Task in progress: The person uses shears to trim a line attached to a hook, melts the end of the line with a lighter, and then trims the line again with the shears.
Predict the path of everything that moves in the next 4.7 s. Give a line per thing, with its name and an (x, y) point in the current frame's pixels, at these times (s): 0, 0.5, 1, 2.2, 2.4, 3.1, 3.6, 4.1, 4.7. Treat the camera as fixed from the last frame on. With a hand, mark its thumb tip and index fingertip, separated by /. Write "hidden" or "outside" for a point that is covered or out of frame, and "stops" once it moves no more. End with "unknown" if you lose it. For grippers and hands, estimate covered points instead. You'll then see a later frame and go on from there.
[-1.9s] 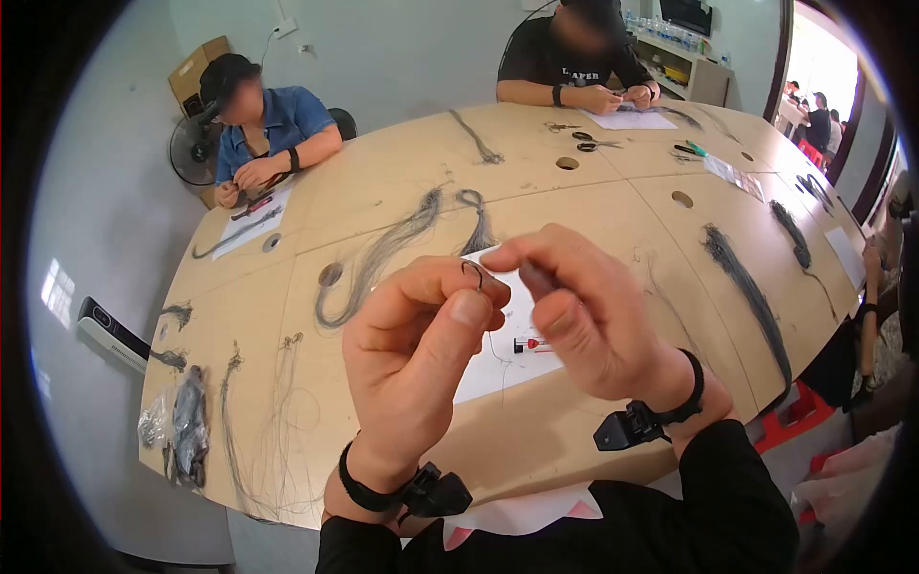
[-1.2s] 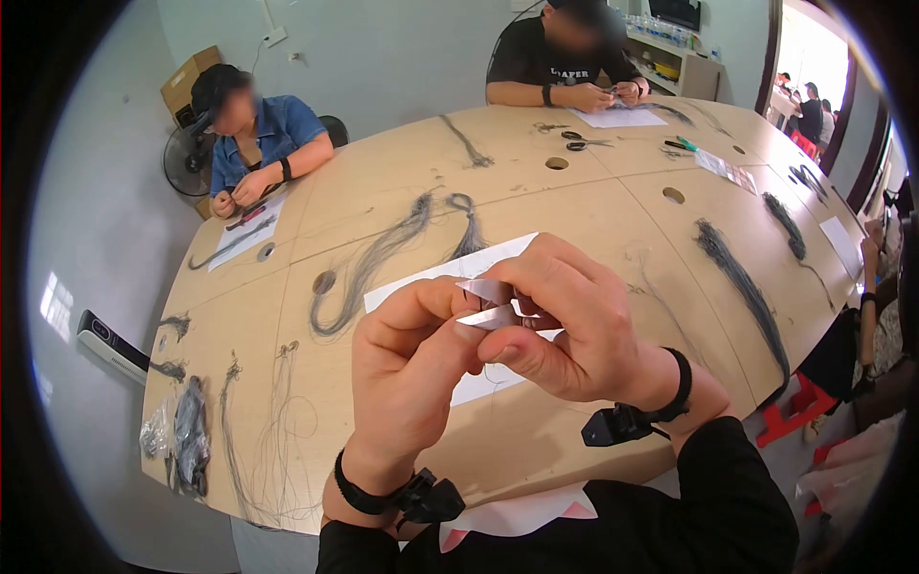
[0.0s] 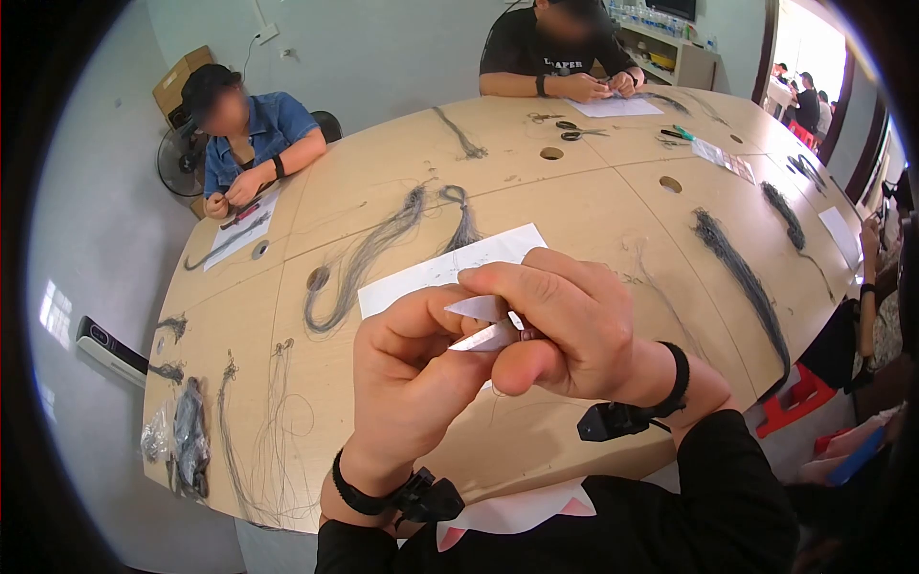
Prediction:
fishing hook with attached line: hidden hidden (469, 308) (451, 304) (458, 307) hidden hidden (484, 310) (473, 309)
small metal shears: (507, 323) (504, 326) (528, 292) (494, 306) (496, 307) (491, 314) (486, 310) (554, 294) (549, 307)
left hand: (479, 350)/(492, 322) (468, 353)/(486, 315) (476, 332)/(478, 324) (456, 324)/(448, 310) (461, 334)/(456, 314) (461, 344)/(455, 314) (462, 337)/(453, 319) (487, 336)/(476, 324) (476, 330)/(462, 321)
right hand: (478, 386)/(484, 285) (486, 396)/(482, 277) (525, 380)/(497, 261) (488, 349)/(489, 292) (484, 351)/(489, 289) (477, 354)/(489, 300) (479, 348)/(487, 299) (510, 321)/(496, 294) (508, 315)/(507, 305)

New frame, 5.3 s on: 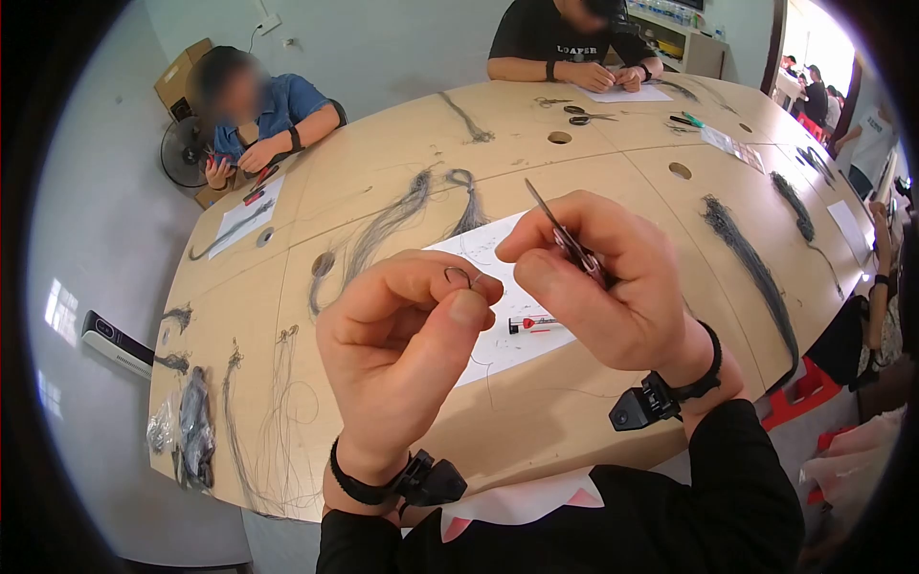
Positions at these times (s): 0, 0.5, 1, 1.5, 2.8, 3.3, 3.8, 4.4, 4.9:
fishing hook with attached line: (461, 276) (502, 278) (500, 270) (465, 265) (470, 298) (465, 290) (469, 285) (500, 275) (460, 257)
small metal shears: (573, 245) (570, 258) (570, 246) (520, 274) (510, 296) (505, 304) (568, 280) (584, 226) (553, 259)
left hand: (465, 299)/(461, 293) (506, 309)/(503, 292) (503, 302)/(504, 285) (461, 292)/(465, 277) (467, 331)/(480, 302) (459, 320)/(467, 293) (473, 304)/(462, 294) (499, 310)/(498, 290) (450, 283)/(460, 280)
right hand: (535, 268)/(528, 255) (531, 278)/(521, 269) (528, 272)/(523, 270) (503, 328)/(511, 270) (489, 345)/(517, 293) (491, 354)/(513, 300) (537, 300)/(514, 267) (542, 240)/(546, 237) (564, 265)/(568, 256)

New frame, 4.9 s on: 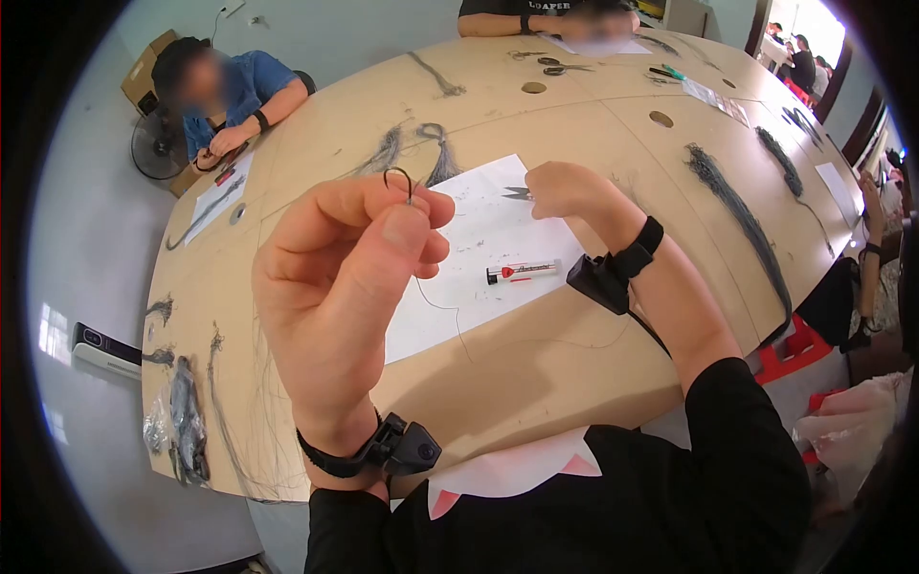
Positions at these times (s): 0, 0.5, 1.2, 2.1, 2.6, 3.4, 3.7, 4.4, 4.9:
fishing hook with attached line: (404, 179) (384, 175) (382, 171) (396, 168) (426, 180) (431, 192) (426, 190) (421, 190) (449, 206)
red and white lighter with black top: (523, 271) (523, 271) (480, 139) (481, 165) (480, 190) (478, 198) (484, 196) (512, 142) (536, 161)
left hand: (394, 210)/(406, 207) (374, 205)/(386, 202) (381, 212)/(384, 192) (383, 204)/(395, 188) (424, 215)/(423, 192) (430, 225)/(429, 202) (424, 220)/(425, 200) (421, 221)/(420, 198) (450, 233)/(449, 220)
right hand: (541, 212)/(545, 202) (528, 277)/(523, 244) (498, 147)/(460, 153) (496, 123)/(474, 191) (491, 131)/(478, 224) (486, 142)/(470, 238) (496, 140)/(477, 236) (503, 149)/(466, 217) (476, 190)/(471, 194)

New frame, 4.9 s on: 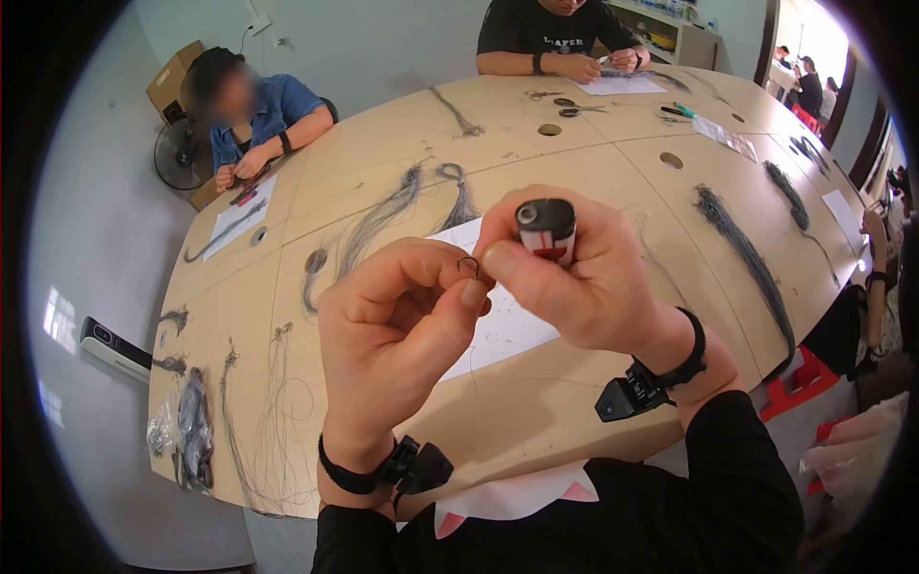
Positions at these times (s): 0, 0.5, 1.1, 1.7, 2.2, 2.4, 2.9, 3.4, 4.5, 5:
fishing hook with attached line: (472, 265) (475, 267) (485, 253) (478, 249) (481, 240) (477, 243) (482, 251) (488, 238) stops
red and white lighter with black top: (547, 234) (549, 218) (556, 210) (561, 218) (565, 209) (557, 204) (565, 213) (569, 204) (562, 238) (572, 239)
left hand: (473, 289)/(472, 278) (476, 292)/(475, 281) (485, 283)/(491, 269) (483, 274)/(484, 261) (480, 271)/(482, 260) (471, 268)/(475, 257) (473, 269)/(474, 262) (482, 270)/(480, 255) (473, 274)/(485, 268) (469, 271)/(480, 264)
right hand: (496, 256)/(491, 257) (501, 250)/(493, 251) (501, 240)/(505, 246) (497, 244)/(502, 250) (506, 235)/(507, 241) (507, 235)/(497, 240) (509, 243)/(498, 241) (508, 233)/(505, 241) (515, 258)/(508, 254) (512, 257)/(509, 254)

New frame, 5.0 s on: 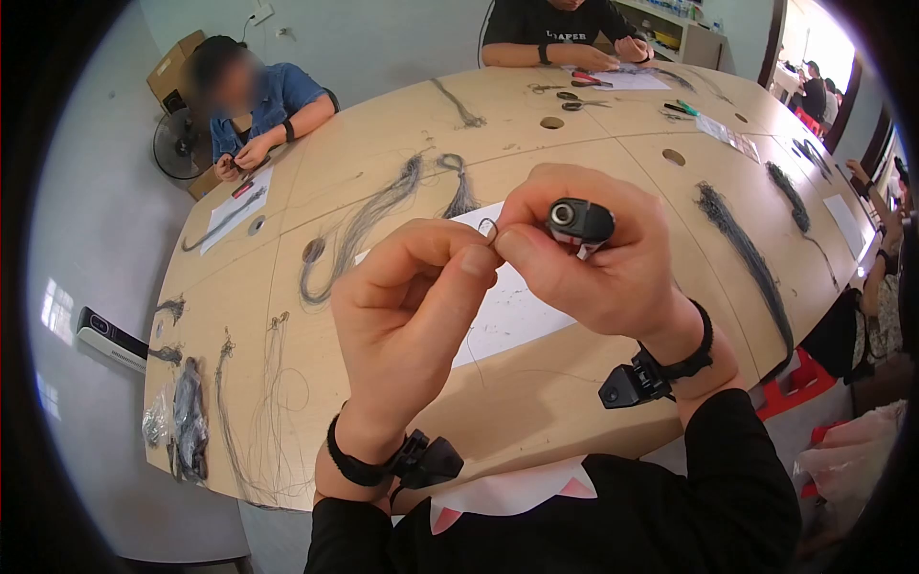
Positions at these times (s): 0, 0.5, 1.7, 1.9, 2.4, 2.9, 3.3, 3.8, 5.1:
fishing hook with attached line: (491, 230) (451, 214) (505, 239) (505, 239) (487, 224) (436, 197) (467, 209) (480, 218) (479, 217)
red and white lighter with black top: (580, 227) (553, 232) (569, 193) (573, 195) (561, 243) (515, 246) (512, 254) stops
left hand: (473, 258)/(484, 251) (440, 242)/(447, 225) (495, 259)/(494, 247) (496, 260)/(491, 251) (474, 257)/(468, 243) (428, 241)/(429, 221) (459, 256)/(468, 227) (467, 260)/(470, 233) (471, 261)/(470, 236)
right hand: (518, 244)/(515, 241) (508, 250)/(509, 234) (512, 218)/(516, 225) (511, 218)/(519, 223) (508, 255)/(513, 243) (517, 196)/(515, 275) (516, 196)/(506, 281) (529, 193)/(503, 285) (531, 206)/(492, 283)

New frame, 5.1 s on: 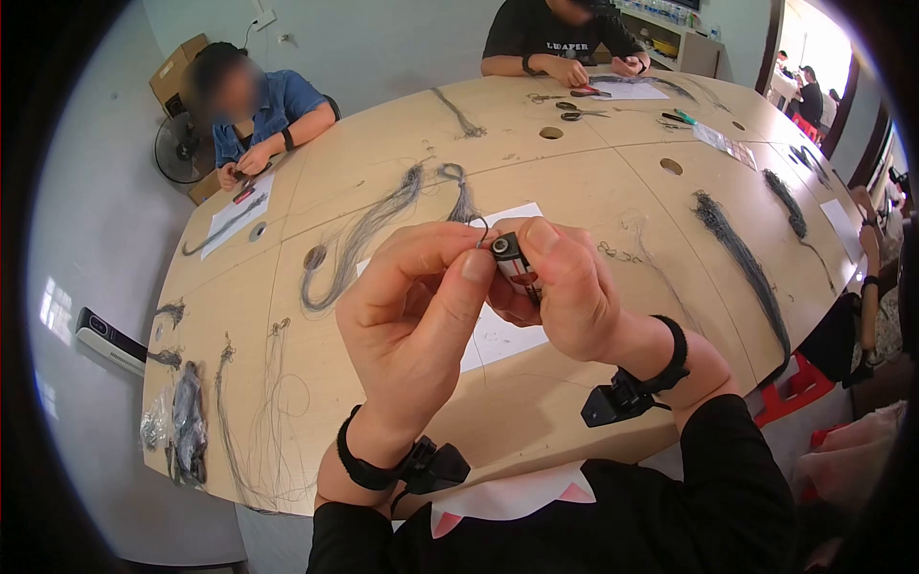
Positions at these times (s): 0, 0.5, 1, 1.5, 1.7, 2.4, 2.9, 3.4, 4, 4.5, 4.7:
fishing hook with attached line: (482, 227) (482, 225) (484, 229) (486, 233) (484, 232) (474, 230) (505, 252) (479, 239) (490, 245) (489, 255) (479, 246)
red and white lighter with black top: (517, 267) (516, 267) (515, 266) (522, 264) (523, 266) (585, 239) (553, 294) (567, 308) (577, 273) (572, 279) (589, 286)
right hand: (532, 216)/(495, 290) (536, 208)/(494, 283) (537, 215)/(480, 287) (534, 210)/(519, 289) (538, 213)/(520, 292) (522, 257)/(507, 222) (521, 275)/(527, 259) (517, 253)/(506, 234) (532, 260)/(524, 243) (543, 240)/(541, 229) (540, 250)/(529, 227)

